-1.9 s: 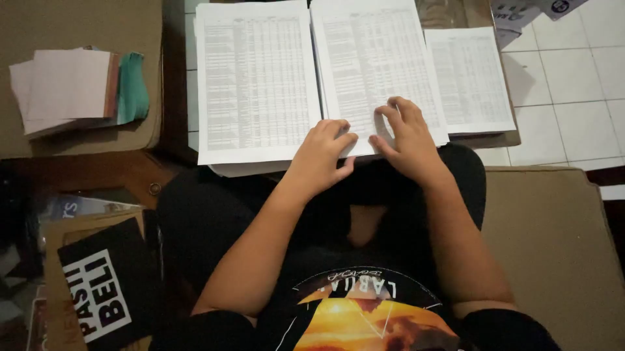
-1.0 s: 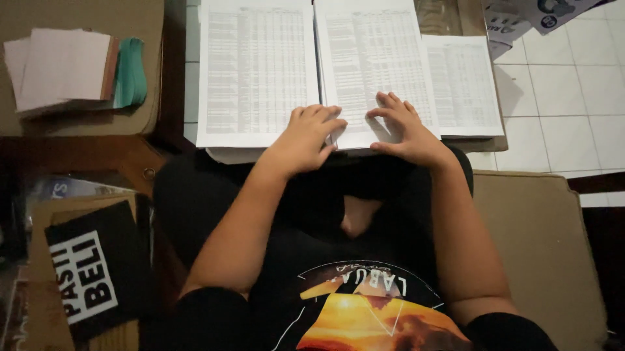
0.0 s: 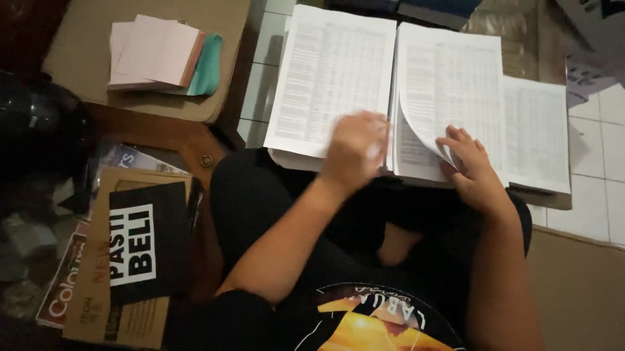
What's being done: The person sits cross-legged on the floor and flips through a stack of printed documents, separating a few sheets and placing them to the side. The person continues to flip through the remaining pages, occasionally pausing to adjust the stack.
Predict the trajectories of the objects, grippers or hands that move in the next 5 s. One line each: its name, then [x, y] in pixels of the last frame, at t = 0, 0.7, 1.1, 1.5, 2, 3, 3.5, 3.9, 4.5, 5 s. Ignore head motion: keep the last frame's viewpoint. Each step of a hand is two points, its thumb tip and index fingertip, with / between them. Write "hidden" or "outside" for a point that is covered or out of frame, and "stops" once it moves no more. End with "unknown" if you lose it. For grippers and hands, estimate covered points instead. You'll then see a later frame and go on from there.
bunch of printed sheets: [451, 100] [453, 95] [364, 85] [352, 67] [475, 77] [454, 90] [362, 64] [344, 87] [534, 62] [465, 102]
left hand: [389, 136]/[384, 144] [315, 164]/[308, 151] [303, 159]/[299, 157] [302, 152]/[303, 147] [414, 163]/[414, 153] [367, 135]/[370, 129] [304, 158]/[306, 147] [312, 135]/[309, 133] [424, 176]/[413, 163] [418, 164]/[417, 168]
right hand: [447, 172]/[436, 142] [454, 135]/[446, 121] [330, 138]/[325, 125] [310, 160]/[316, 131] [553, 94]/[534, 105] [476, 159]/[466, 141] [347, 119]/[335, 106] [331, 142]/[326, 125] [568, 107]/[568, 88] [445, 180]/[444, 147]

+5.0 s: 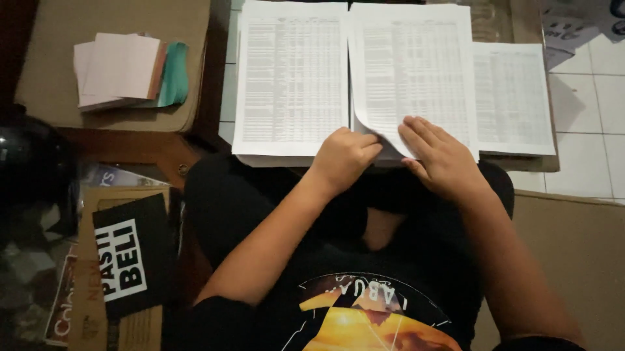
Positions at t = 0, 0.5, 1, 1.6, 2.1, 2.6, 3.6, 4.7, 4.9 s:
bunch of printed sheets: [413, 80] [363, 36] [291, 81] [481, 44] [428, 73] [415, 73] stops
left hand: [376, 148]/[376, 152] [271, 158]/[263, 143] [261, 148]/[258, 148] [386, 155]/[371, 147] [378, 162]/[385, 141] [377, 162]/[369, 154] [373, 170]/[373, 151] [380, 158]/[372, 150] [363, 153]/[366, 145]
right hand: [404, 161]/[400, 127] [389, 88]/[374, 63] [271, 155]/[280, 123] [531, 64]/[537, 43] [443, 135]/[415, 115] [428, 142]/[403, 127] [424, 141]/[405, 123] stops

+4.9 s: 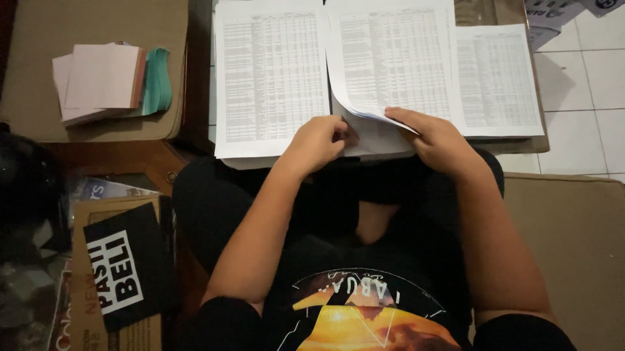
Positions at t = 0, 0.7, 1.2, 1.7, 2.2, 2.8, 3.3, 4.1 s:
bunch of printed sheets: [393, 61] [388, 62] [371, 40] [286, 26] [255, 66] [256, 72] [337, 32] [391, 63]
left hand: [346, 146]/[349, 138] [358, 132]/[354, 133] [260, 158]/[241, 148] [262, 159]/[249, 147] [239, 158]/[235, 163] [233, 157]/[235, 155] [327, 124]/[323, 123] [351, 135]/[354, 129]
right hand: [405, 127]/[387, 114] [392, 142]/[382, 118] [401, 90]/[380, 63] [315, 70]/[304, 48] [275, 115]/[258, 110] [270, 140]/[256, 128] [381, 47]/[385, 46] [410, 133]/[394, 117]

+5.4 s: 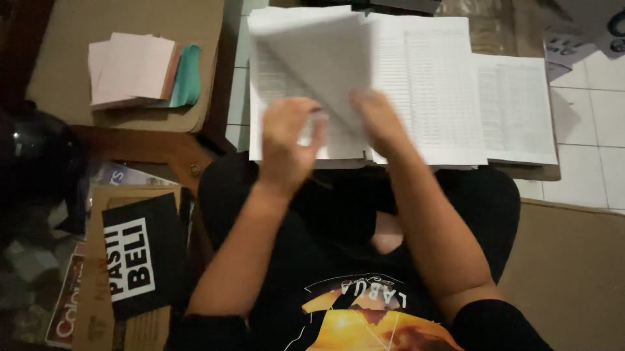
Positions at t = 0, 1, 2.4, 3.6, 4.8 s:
bunch of printed sheets: [322, 63] [425, 81] [337, 61] [425, 83] [332, 70]
left hand: [322, 118]/[322, 113] [407, 139]/[397, 148] [309, 119]/[312, 118] [294, 70]/[260, 56] [282, 156]/[278, 147]
right hand: [360, 96]/[357, 94] [433, 156]/[420, 130] [365, 92]/[371, 98] [439, 146]/[437, 143] [339, 108]/[322, 95]

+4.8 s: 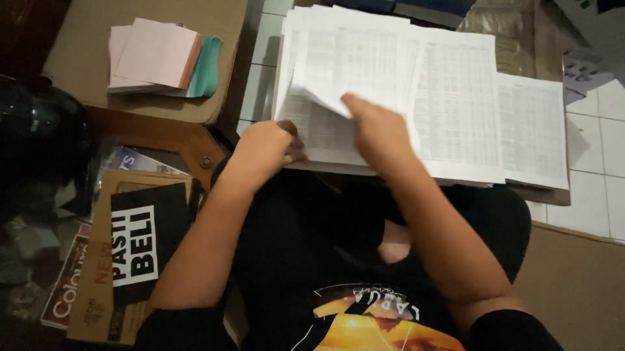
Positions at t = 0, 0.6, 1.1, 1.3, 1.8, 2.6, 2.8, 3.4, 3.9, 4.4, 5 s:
bunch of printed sheets: [359, 76] [344, 87] [343, 84] [345, 83] [344, 81] [345, 82] [345, 83] [345, 82] [347, 84] [345, 82] [367, 65]
left hand: [298, 156]/[295, 147] [289, 162]/[288, 152] [282, 152]/[285, 147] [289, 142]/[283, 132] [301, 142]/[273, 114] [298, 143]/[276, 118] [297, 139]/[281, 116] [296, 147]/[257, 109] [290, 135]/[287, 133] [280, 139]/[285, 141] [336, 130]/[331, 130]
right hand: [362, 114]/[346, 100] [340, 147]/[327, 132] [343, 148]/[325, 132] [343, 145]/[326, 130] [343, 141]/[326, 129] [340, 140]/[326, 129] [339, 141]/[327, 129] [341, 147]/[327, 129] [349, 151]/[330, 131] [341, 149]/[327, 132] [394, 115]/[383, 102]

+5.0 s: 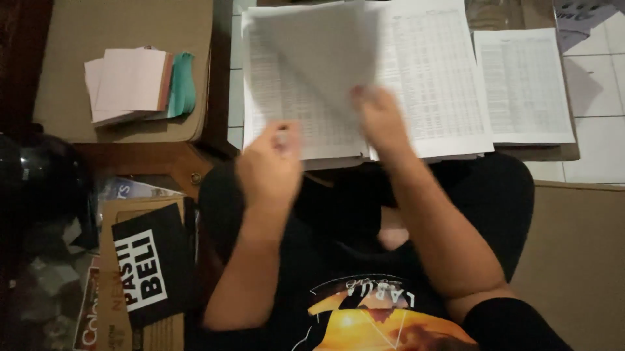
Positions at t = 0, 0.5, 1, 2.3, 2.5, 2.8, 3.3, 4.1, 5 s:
bunch of printed sheets: [322, 54] [439, 53] [419, 68] [425, 38] [320, 43] [302, 75] [378, 36] [426, 75] [303, 76]
left hand: [296, 129]/[294, 129] [402, 162]/[389, 142] [395, 165]/[380, 156] [293, 154]/[281, 143] [286, 160]/[282, 150] [272, 162]/[269, 158] [333, 113]/[342, 105] [396, 147]/[390, 151] [282, 160]/[279, 153]
right hand: [359, 101]/[348, 89] [450, 119]/[431, 107] [446, 140]/[425, 127] [468, 85]/[463, 84] [343, 93]/[333, 83] [309, 137]/[301, 131] [404, 68]/[410, 83] [429, 160]/[419, 129] [311, 135]/[294, 124]

